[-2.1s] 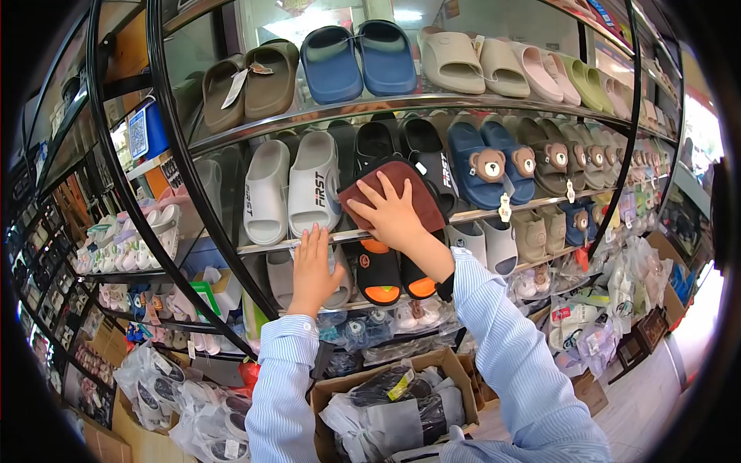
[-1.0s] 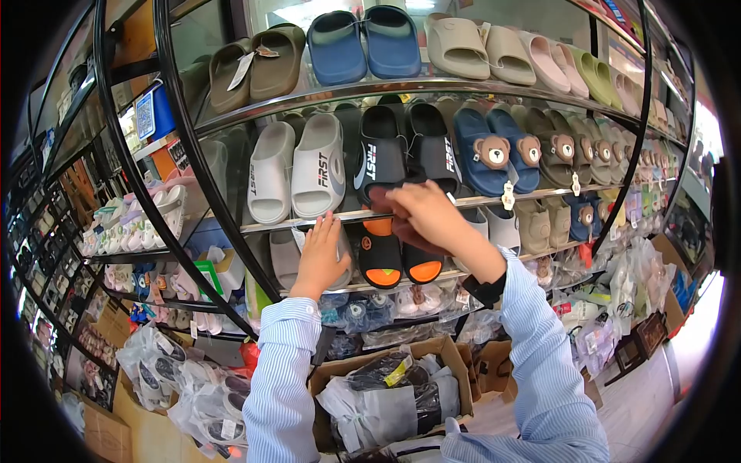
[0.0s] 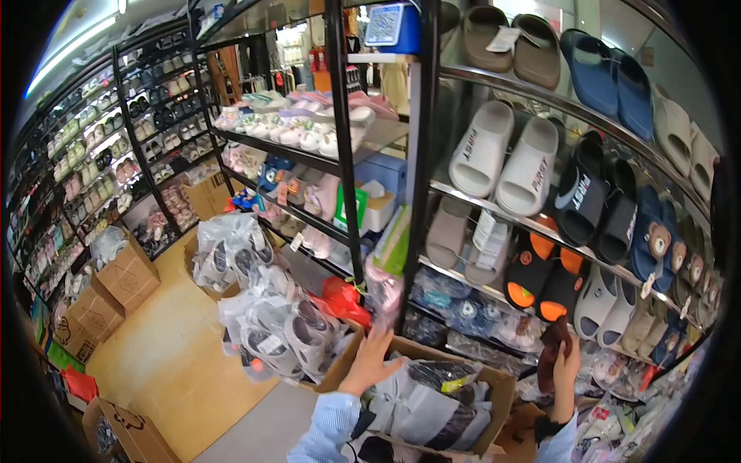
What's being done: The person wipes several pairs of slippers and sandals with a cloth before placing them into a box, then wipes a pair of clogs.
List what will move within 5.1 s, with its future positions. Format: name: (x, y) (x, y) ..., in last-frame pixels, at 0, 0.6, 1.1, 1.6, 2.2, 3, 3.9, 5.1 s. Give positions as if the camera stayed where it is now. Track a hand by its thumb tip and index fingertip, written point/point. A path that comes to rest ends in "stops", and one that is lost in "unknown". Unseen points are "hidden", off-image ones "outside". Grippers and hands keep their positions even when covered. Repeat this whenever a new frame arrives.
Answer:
brown cleaning cloth: (553, 354) (516, 406) (452, 419) (312, 374) (278, 308) (215, 280) (226, 243) (195, 306)
left hand: (402, 361)/(391, 331) (335, 440)/(314, 416) unknown
right hand: (564, 344)/(567, 333) (520, 402)/(525, 388) (461, 413)/(464, 397) (317, 371)/(317, 354) (283, 307)/(285, 294) (218, 278)/(224, 269) (228, 244)/(234, 231) (199, 295)/(209, 296)

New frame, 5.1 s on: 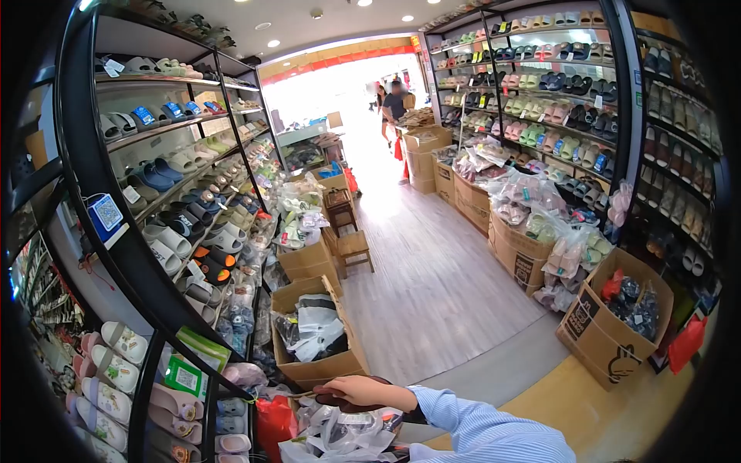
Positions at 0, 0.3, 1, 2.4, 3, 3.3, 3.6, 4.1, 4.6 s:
brown cleaning cloth: (351, 396) (344, 402) (338, 406) outside (197, 450) (149, 456) hidden hidden (296, 445)
white clog with grey strap and green charm: hidden hidden hidden hidden hidden hidden hidden outside (252, 459)
right hand: (333, 395)/(324, 390) (327, 402)/(317, 397) (333, 413)/(315, 407) outside (187, 447)/(173, 445) (117, 448)/(114, 442) unknown

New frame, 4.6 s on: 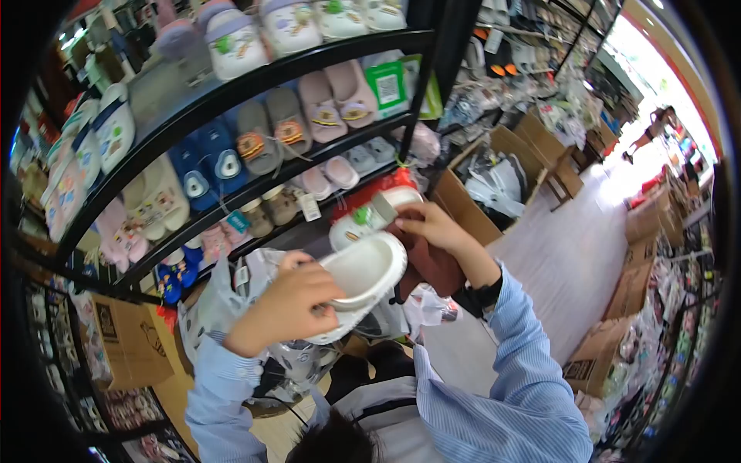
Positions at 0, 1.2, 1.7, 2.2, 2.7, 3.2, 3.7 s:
brown cleaning cloth: (426, 259) (482, 284) (448, 275) (454, 285) (440, 288) (437, 296) (444, 292)
white clog with grey strap and charms: (351, 284) (429, 294) (407, 293) (409, 289) (392, 286) (385, 282) (383, 278)
white clog with grey strap and green charm: (373, 219) (452, 254) (447, 246) (447, 246) (447, 246) (447, 246) (435, 242)
left hand: (329, 310)/(335, 302) (425, 305)/(426, 305) (419, 312)/(425, 301) (416, 311)/(421, 292) (393, 298)/(398, 288) (408, 287)/(394, 291) (415, 283)/(396, 285)
right hand: (398, 225)/(391, 215) (481, 265)/(481, 256) (430, 298)/(435, 272) (463, 281)/(461, 269) (449, 278)/(440, 275) (446, 286)/(435, 285) (449, 287)/(437, 285)

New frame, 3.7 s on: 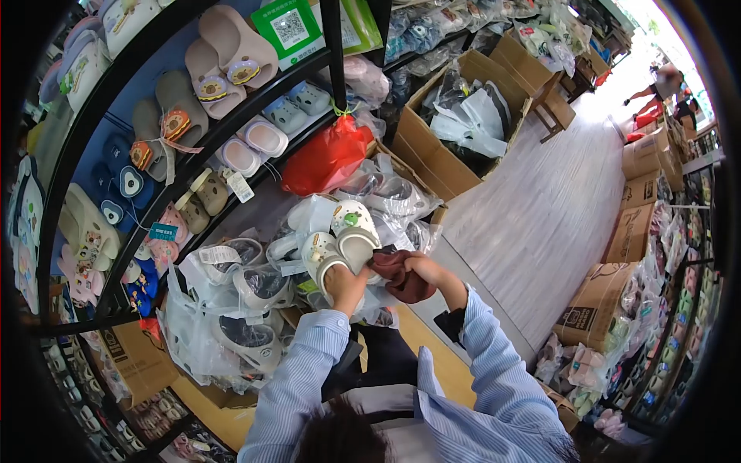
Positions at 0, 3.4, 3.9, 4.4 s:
brown cleaning cloth: (401, 274) hidden hidden (444, 289)

